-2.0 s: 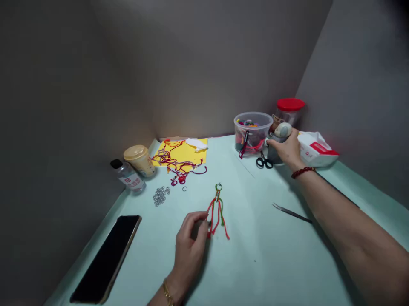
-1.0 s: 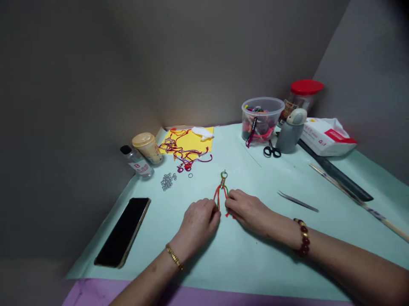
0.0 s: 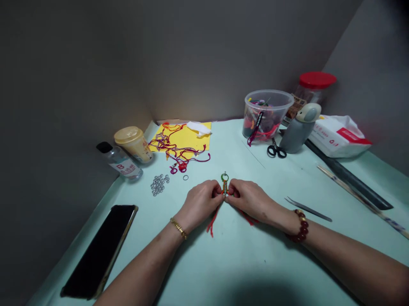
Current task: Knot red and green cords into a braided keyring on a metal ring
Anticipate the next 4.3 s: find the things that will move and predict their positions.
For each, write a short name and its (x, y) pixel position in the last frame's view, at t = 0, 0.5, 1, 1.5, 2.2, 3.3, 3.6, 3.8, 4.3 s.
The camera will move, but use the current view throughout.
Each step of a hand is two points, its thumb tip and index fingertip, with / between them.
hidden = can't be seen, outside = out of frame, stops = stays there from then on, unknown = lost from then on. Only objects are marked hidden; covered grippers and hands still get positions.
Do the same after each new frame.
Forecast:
left hand: (220, 196)/(220, 197) (218, 194)/(221, 198) (223, 193)/(224, 195) (220, 194)/(224, 196) (220, 193)/(223, 193) (211, 205)/(214, 207) (204, 206)/(207, 208) (201, 208)/(201, 210) (236, 217)/(239, 214)
right hand: (229, 197)/(234, 198) (234, 191)/(236, 195) (235, 193)/(232, 193) (235, 191)/(233, 195) (242, 193)/(243, 195) (244, 198)/(250, 204) (243, 216)/(249, 215) (245, 213)/(252, 216) (248, 209)/(253, 217)

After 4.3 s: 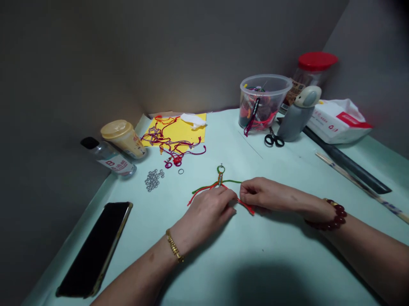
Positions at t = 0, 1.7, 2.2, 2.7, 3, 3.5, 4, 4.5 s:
left hand: (232, 209)/(236, 206) (237, 205)/(236, 209) (230, 214)/(232, 218) (199, 196)/(195, 202) (202, 206)/(199, 205) (201, 201)/(202, 207) (197, 196)/(199, 200) (204, 204)/(208, 208)
right hand: (245, 201)/(250, 208) (252, 240)/(253, 244) (242, 211)/(247, 216) (243, 203)/(244, 208) (226, 213)/(227, 219) (214, 219)/(210, 224) (233, 233)/(234, 246) (245, 204)/(250, 213)

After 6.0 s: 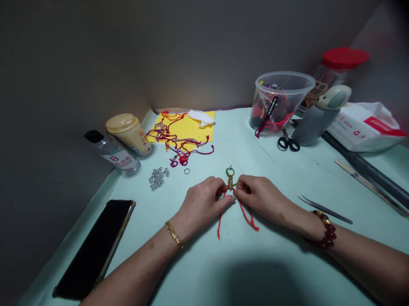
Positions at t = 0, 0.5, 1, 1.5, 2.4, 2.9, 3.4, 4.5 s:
left hand: (228, 195)/(224, 195) (223, 184)/(222, 190) (221, 188)/(228, 191) (221, 188)/(230, 192) (223, 186)/(227, 191) stops

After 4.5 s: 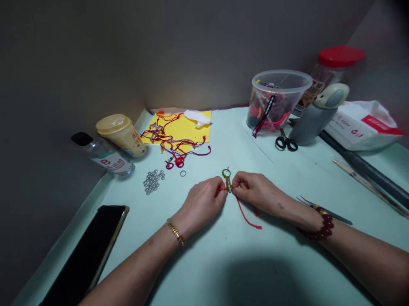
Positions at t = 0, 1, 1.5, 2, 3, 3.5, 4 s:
left hand: (223, 190)/(223, 197) (218, 192)/(226, 194) (219, 192)/(226, 195) (223, 188)/(226, 196) (220, 192)/(228, 193) (221, 192)/(227, 190) (225, 200)/(222, 199)

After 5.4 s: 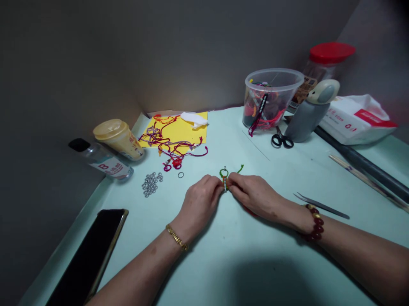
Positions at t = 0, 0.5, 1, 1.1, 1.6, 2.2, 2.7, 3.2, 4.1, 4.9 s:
left hand: (221, 188)/(222, 192) (220, 186)/(222, 191) (220, 186)/(222, 192) (220, 187)/(222, 192) (219, 187)/(222, 192) (221, 188)/(223, 191) (221, 189)/(223, 190) (220, 189)/(223, 192) (218, 190)/(217, 195) (218, 192)/(214, 201)
right hand: (231, 187)/(231, 191) (231, 189)/(230, 193) (230, 186)/(230, 190) (230, 186)/(230, 190) (230, 187)/(230, 191) (230, 186)/(230, 189) (232, 188)/(230, 191) (232, 187)/(230, 192) (242, 186)/(242, 194) (224, 184)/(224, 189)

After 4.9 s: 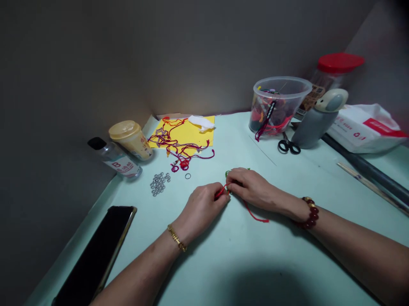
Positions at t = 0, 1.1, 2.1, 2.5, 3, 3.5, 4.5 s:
left hand: (225, 194)/(221, 203) (223, 197)/(222, 205) (238, 281)/(241, 288) (209, 206)/(210, 210) (197, 190)/(199, 186) (211, 214)/(215, 216) (233, 211)/(238, 213)
right hand: (231, 186)/(231, 191) (230, 182)/(231, 188) (240, 214)/(243, 218) (236, 211)/(237, 221) (227, 229)/(227, 234) (253, 220)/(255, 226) (255, 205)/(256, 209)

